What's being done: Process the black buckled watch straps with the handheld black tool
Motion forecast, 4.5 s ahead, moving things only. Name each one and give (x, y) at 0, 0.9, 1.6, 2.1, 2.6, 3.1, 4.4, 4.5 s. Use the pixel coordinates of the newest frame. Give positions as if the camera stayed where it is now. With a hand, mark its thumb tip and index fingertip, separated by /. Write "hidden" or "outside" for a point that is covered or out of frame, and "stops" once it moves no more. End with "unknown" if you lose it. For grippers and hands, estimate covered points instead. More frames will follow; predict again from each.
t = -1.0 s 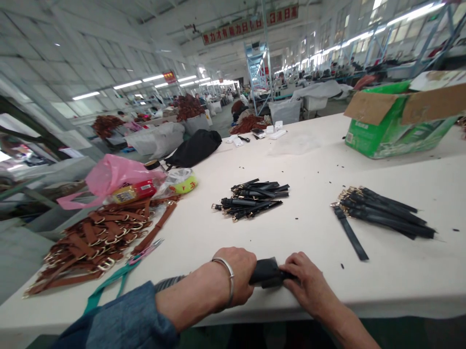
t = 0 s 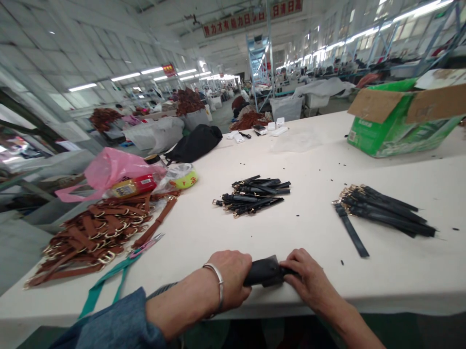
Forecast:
black handheld electric trimmer: (261, 271) (240, 274) (223, 276) (242, 283) (253, 276) (254, 277) (246, 270) (235, 266)
black strap with gold buckle: (288, 270) (282, 271) (277, 271) (282, 274) (285, 273) (284, 273) stops
left hand: (249, 288)/(247, 275) (227, 290)/(224, 279) (210, 298)/(209, 290) (227, 302)/(225, 292) (240, 295)/(237, 285) (240, 294)/(236, 285) (234, 286)/(230, 276) (223, 284)/(219, 275)
right hand: (289, 277)/(280, 269) (285, 278)/(281, 271) (284, 276)/(274, 276) (285, 280)/(281, 279) (285, 280)/(276, 277) (286, 281)/(277, 274) (289, 281)/(277, 269) (289, 281)/(277, 270)

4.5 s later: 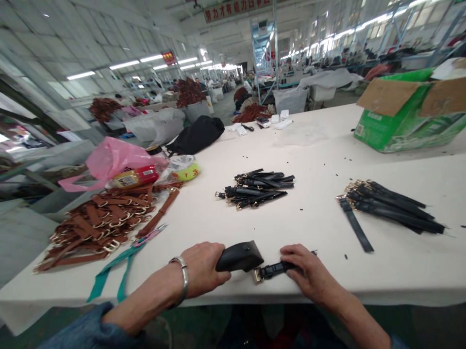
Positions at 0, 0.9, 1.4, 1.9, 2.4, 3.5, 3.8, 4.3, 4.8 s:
black handheld electric trimmer: (238, 257) (250, 271) (251, 278) (242, 284) (241, 286) (240, 283) (240, 282) (220, 277) (226, 254)
black strap with gold buckle: (284, 266) (286, 265) (286, 267) (286, 265) (282, 267) (280, 270) (277, 270) (277, 264) (272, 251)
left hand: (226, 274)/(222, 265) (239, 291)/(234, 280) (239, 293)/(235, 285) (226, 305)/(224, 295) (226, 308)/(225, 298) (226, 304)/(225, 293) (226, 305)/(225, 293) (206, 300)/(205, 291) (216, 274)/(212, 267)
right hand: (291, 272)/(280, 262) (291, 273)/(279, 263) (289, 273)/(278, 264) (289, 273)/(279, 261) (283, 274)/(274, 269) (274, 281)/(271, 272) (273, 280)/(268, 263) (285, 272)/(269, 276) (284, 270)/(269, 261)

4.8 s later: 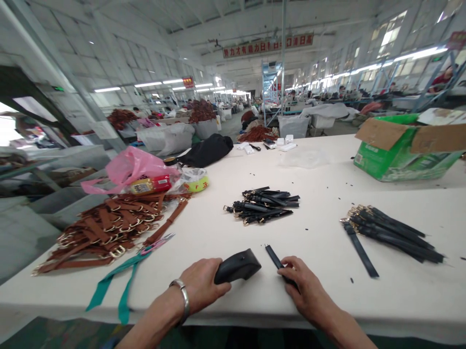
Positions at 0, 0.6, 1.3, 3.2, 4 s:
black handheld electric trimmer: (237, 267) (256, 248) (252, 248) (224, 256) (223, 261)
black strap with gold buckle: (281, 268) (281, 265) (279, 270) (382, 241) hidden
left hand: (227, 285)/(223, 279) (252, 262)/(244, 261) (246, 260)/(239, 259) (217, 270)/(214, 260) (216, 278)/(215, 271)
right hand: (293, 288)/(277, 277) (289, 287)/(279, 287) (293, 290)/(284, 295) (379, 233)/(383, 234) unknown

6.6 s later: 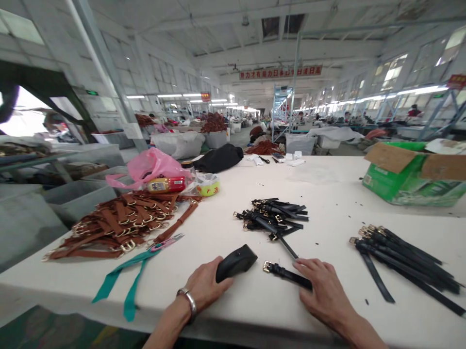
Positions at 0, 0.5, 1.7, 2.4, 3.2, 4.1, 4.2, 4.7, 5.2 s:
black handheld electric trimmer: (235, 263) (242, 270) (249, 285) (249, 285) (258, 286) (253, 284) (248, 283) (257, 282) (269, 272)
black strap with gold buckle: (295, 278) (292, 282) (295, 291) (293, 286) (293, 288) (295, 287) (293, 285) (296, 287) (298, 288)
left hand: (230, 279)/(226, 269) (237, 286)/(231, 277) (243, 304)/(237, 297) (243, 304)/(236, 297) (248, 303)/(244, 292) (245, 298)/(243, 291) (239, 299)/(236, 293) (250, 298)/(247, 291) (258, 286)/(254, 278)
right hand: (306, 289)/(293, 267) (286, 284)/(280, 277) (287, 292)/(279, 282) (282, 282)/(284, 290) (278, 270)/(279, 275) (295, 291)/(285, 274) (296, 292)/(290, 285) stops

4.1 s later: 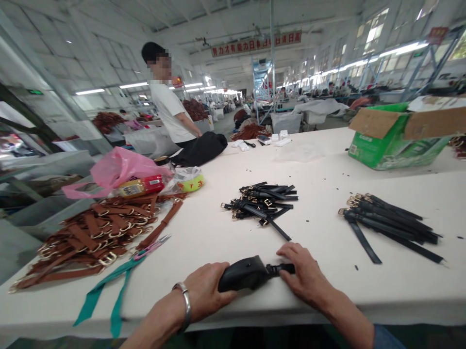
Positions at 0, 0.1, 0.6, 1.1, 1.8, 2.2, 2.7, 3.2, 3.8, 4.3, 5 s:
black handheld electric trimmer: (243, 274) (238, 274) (248, 272) (259, 260) (263, 267) (268, 264) (259, 264) (257, 262) (245, 270) (238, 274) (261, 287)
left hand: (236, 290)/(234, 283) (229, 293)/(227, 287) (240, 290)/(238, 282) (248, 277)/(243, 269) (252, 279)/(248, 268) (260, 278)/(253, 267) (248, 277)/(244, 267) (247, 276)/(243, 265) (232, 284)/(230, 277) (232, 292)/(228, 286) (249, 307)/(244, 293)
right hand: (287, 272)/(277, 257) (288, 273)/(282, 267) (289, 273)/(284, 270) (290, 273)/(284, 268) (290, 267)/(281, 267) (292, 268)/(282, 267) (291, 267)/(282, 267) (292, 268)/(282, 267) (290, 272)/(284, 269) (289, 274)/(283, 269) (288, 280)/(285, 277)

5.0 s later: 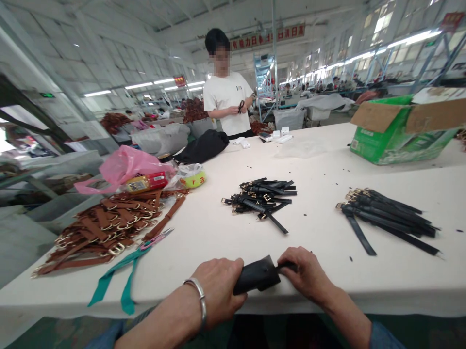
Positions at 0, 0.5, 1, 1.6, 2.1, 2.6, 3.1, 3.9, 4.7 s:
black handheld electric trimmer: (256, 275) (244, 266) (257, 257) (255, 253) (258, 252) (260, 260) (250, 256) (238, 277) (244, 280)
black strap with gold buckle: (286, 266) (284, 263) (286, 263) (286, 265) (286, 267) (287, 269) (286, 268) (278, 279) (282, 278)
left hand: (243, 293)/(239, 281) (229, 279)/(227, 270) (246, 270)/(242, 261) (241, 266)/(237, 260) (243, 265)/(242, 259) (246, 271)/(244, 267) (235, 268)/(235, 264) (223, 294)/(223, 286) (228, 299)/(227, 288)
right hand: (283, 271)/(280, 268) (286, 268)/(277, 248) (285, 271)/(282, 258) (285, 271)/(285, 264) (287, 271)/(286, 269) (290, 273)/(287, 271) (286, 272)/(286, 270) (286, 282)/(278, 283) (288, 282)/(283, 283)

